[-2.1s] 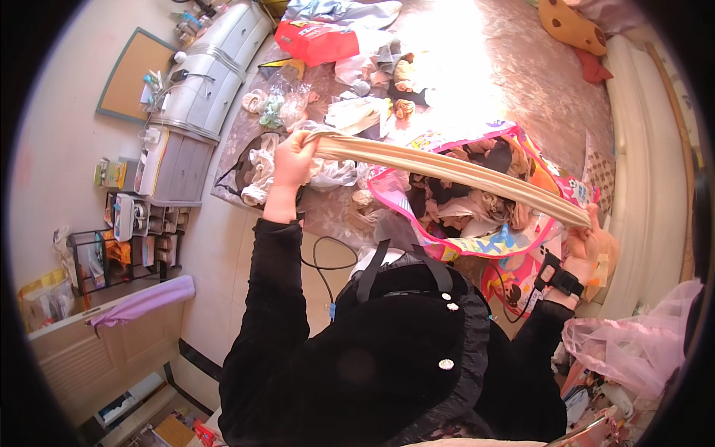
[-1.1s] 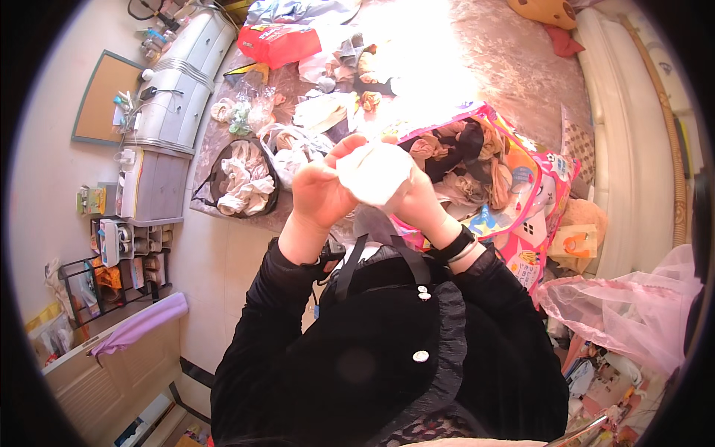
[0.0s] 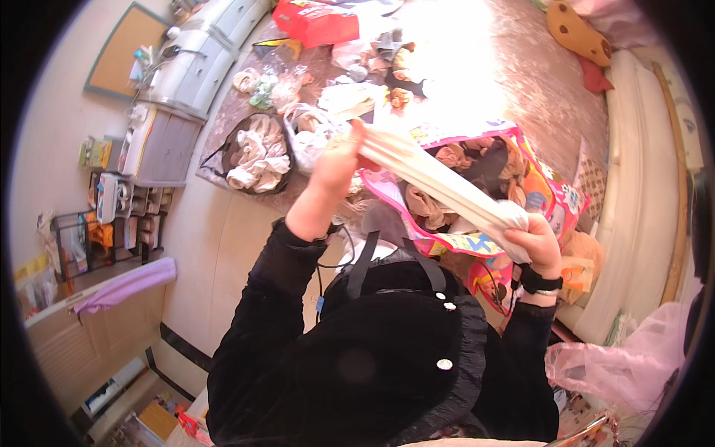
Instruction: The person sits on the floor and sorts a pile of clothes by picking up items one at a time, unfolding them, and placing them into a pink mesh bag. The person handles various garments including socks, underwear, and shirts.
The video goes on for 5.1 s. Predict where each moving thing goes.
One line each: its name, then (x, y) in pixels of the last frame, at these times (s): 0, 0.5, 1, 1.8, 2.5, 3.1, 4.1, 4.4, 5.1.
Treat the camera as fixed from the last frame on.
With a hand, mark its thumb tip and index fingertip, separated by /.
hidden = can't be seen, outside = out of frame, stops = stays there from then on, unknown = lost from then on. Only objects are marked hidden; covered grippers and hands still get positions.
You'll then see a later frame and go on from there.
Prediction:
long white sock: (441, 184) (493, 217) (459, 198) (445, 208) (428, 195) (368, 160) (399, 171) (389, 170) (402, 174)
pale pinkish-white garment: hidden hidden hidden (223, 148) (231, 138) (182, 132) (221, 135) (206, 134) (220, 138)
left hand: (367, 128)/(390, 144) (113, 364)/(130, 321) unknown
right hand: (506, 233)/(498, 222) (503, 229)/(496, 220) (482, 221)/(474, 209) (471, 228)/(462, 211) (455, 213)/(447, 194) (389, 183)/(376, 163) (415, 194)/(408, 176) (407, 193)/(400, 175) (418, 199)/(410, 182)

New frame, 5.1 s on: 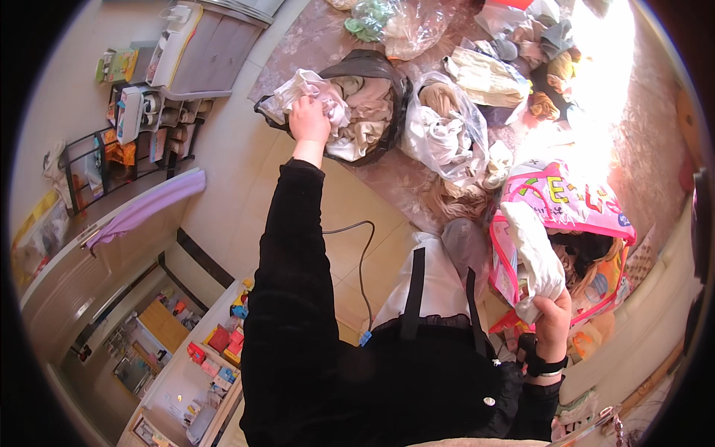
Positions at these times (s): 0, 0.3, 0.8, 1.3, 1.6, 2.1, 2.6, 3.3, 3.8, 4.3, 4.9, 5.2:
long white sock: (536, 257) (537, 254) (537, 251) (537, 249) (534, 249) (537, 252) (538, 251) (479, 250) (477, 271) (406, 271) (368, 249) (368, 243)
black and red socks: hidden hidden hidden hidden hidden hidden hidden hidden hidden (488, 310) (438, 237) (436, 244)
crumpled white sock: hidden hidden (362, 125) (341, 110) (317, 88) (341, 98) (334, 97) (334, 97) hidden hidden hidden hidden
left hand: (326, 113)/(322, 106) (368, 126)/(375, 117) (364, 115)/(361, 106) (300, 112)/(322, 96) (281, 117)/(296, 105) (333, 129)/(337, 130) (308, 115)/(295, 107) (475, 282)/(483, 272) (464, 301)/(470, 286) (390, 283)/(393, 265) (368, 258)/(375, 254) (367, 251)/(374, 246)
right hand: (537, 301)/(539, 271) (539, 297)/(542, 268) (535, 294)/(537, 264) (537, 291)/(539, 261) (536, 289)/(538, 259) (536, 296)/(539, 267) (537, 298)/(539, 268) (538, 302)/(538, 292) (531, 258)/(536, 240) (472, 336)/(469, 330) (423, 225)/(438, 234) (432, 247)/(439, 248)

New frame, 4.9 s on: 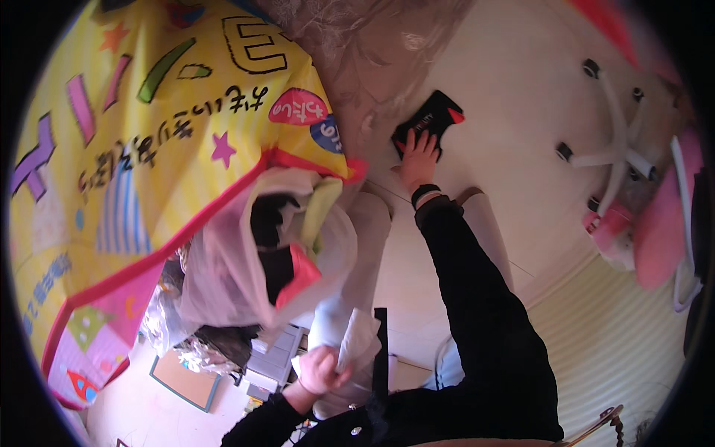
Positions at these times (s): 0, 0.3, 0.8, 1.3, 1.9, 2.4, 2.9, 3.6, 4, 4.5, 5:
long white sock: (355, 342) (349, 337) hidden hidden hidden hidden outside hidden hidden (159, 345) (136, 408)
open pink and orange printed storage bag: (162, 156) (162, 156) (162, 156) (162, 156) (162, 156) (162, 156) (162, 156) (162, 156) (119, 79) (161, 110) (113, 138)
black and red socks: (428, 123) (436, 135) outside hidden hidden hidden hidden hidden hidden hidden hidden
left hand: (349, 362)/(339, 357) (340, 359)/(330, 353) outside outside outside unknown
right hand: (402, 162)/(416, 131) (437, 146)/(440, 127) outside unknown

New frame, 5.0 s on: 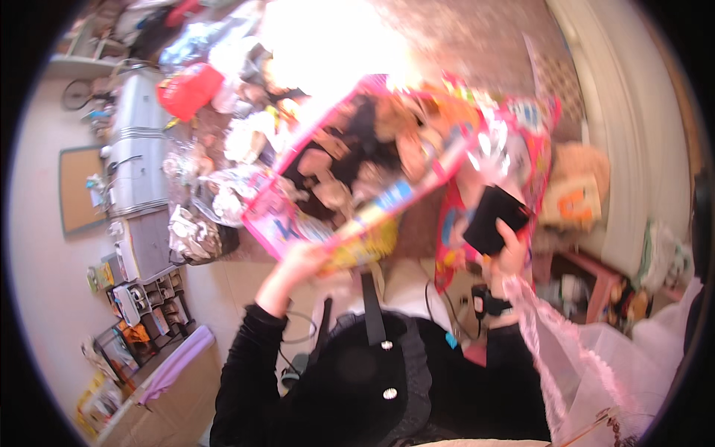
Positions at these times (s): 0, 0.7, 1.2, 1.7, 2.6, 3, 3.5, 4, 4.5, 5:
long white sock: (307, 267) (260, 282) (221, 299) (243, 259) (317, 267) (243, 308) (247, 193) (224, 189) hidden hidden
open pink and orange printed storage bag: (357, 173) (366, 175) (366, 175) (346, 189) (352, 175) (324, 178) (324, 178) (324, 178) (372, 180) (343, 233)
translucent pouch of dark socks: hidden hidden hidden (304, 261) (336, 249) (240, 265) (304, 98) hidden hidden hidden
left hand: (327, 254)/(327, 253) (238, 290)/(236, 265) (186, 352)/(170, 343) (237, 275)/(236, 271) (305, 244)/(303, 244) (214, 287)/(222, 273) (214, 182)/(222, 164) (236, 192)/(232, 179) (286, 123)/(286, 123) (260, 175)/(260, 181)
right hand: (500, 218)/(506, 199) (362, 175)/(358, 163) (392, 211)/(395, 205) (326, 271)/(333, 256) (397, 242)/(399, 241) (311, 249)/(306, 200) (337, 88)/(320, 63) (337, 111)/(335, 99) (411, 284)/(411, 282) (425, 328)/(423, 323)

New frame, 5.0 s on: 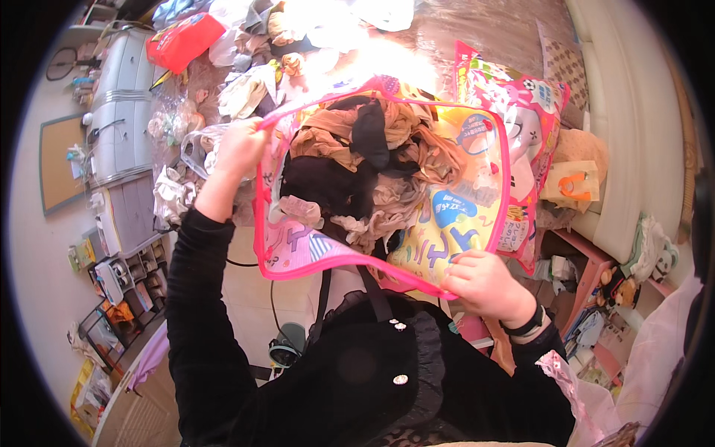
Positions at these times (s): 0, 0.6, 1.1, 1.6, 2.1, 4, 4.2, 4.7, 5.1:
long white sock: hidden hidden (340, 119) (503, 184) (590, 107) hidden (468, 65) (355, 2) (125, 48)
open pink and orange printed storage bag: (380, 184) (373, 201) (444, 180) (444, 180) (444, 180) (463, 141) (467, 138) (439, 111) (426, 74)
full zipped pink storage bag: (523, 145) (523, 145) (508, 144) (566, 140) (619, 120) (586, 112) stops
left hand: (269, 123)/(267, 131) (313, 100)/(308, 103) (386, 155)/(378, 140) (505, 186)/(478, 144) (588, 118)/(578, 96) (505, 73)/(478, 26) (489, 53)/(485, 31) outside outside
right hand: (454, 292)/(454, 287) (422, 209)/(432, 196) (501, 212)/(522, 208) (549, 175)/(554, 177) (633, 109)/(638, 122) (339, 220)/(335, 216) (424, 225)/(416, 211) (506, 197)/(507, 194) (583, 125)/(585, 114)

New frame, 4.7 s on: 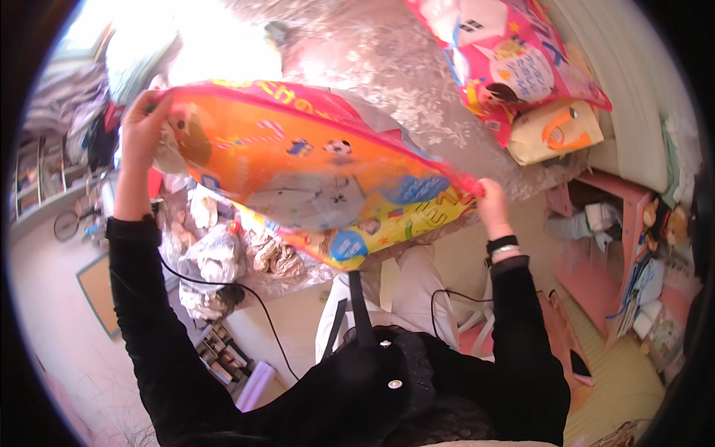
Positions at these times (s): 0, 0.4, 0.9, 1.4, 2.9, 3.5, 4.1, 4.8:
long white sock: (168, 151) (91, 269) (92, 336) (246, 286) hidden hidden hidden (301, 300)
open pink and orange printed storage bag: (313, 168) (198, 220) (109, 328) (268, 115) (307, 323) (363, 272) (378, 168) (417, 293)
stack of embroidered insoles: hidden hidden hidden hidden (374, 95) (367, 101) (581, 2) (482, 269)
left hand: (165, 98)/(165, 94) (61, 233)/(63, 227) (58, 335)/(55, 324) (231, 274)/(232, 253) (395, 340)/(386, 334) (402, 338)/(393, 333) (438, 239)/(421, 228) (290, 315)/(287, 286)
right hand: (476, 189)/(476, 185) (456, 77)/(451, 53) unknown

